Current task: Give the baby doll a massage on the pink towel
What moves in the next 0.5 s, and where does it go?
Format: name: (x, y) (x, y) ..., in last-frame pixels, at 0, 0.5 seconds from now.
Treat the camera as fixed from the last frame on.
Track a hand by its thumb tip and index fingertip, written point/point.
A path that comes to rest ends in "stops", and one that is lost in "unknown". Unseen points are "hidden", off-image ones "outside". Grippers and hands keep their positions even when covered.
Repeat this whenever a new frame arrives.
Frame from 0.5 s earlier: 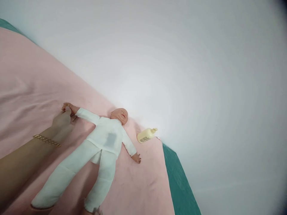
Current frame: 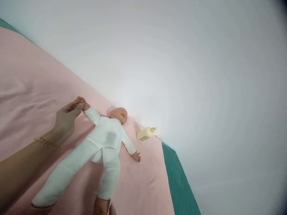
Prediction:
left hand: (84, 104)/(83, 102) (105, 131)/(109, 129)

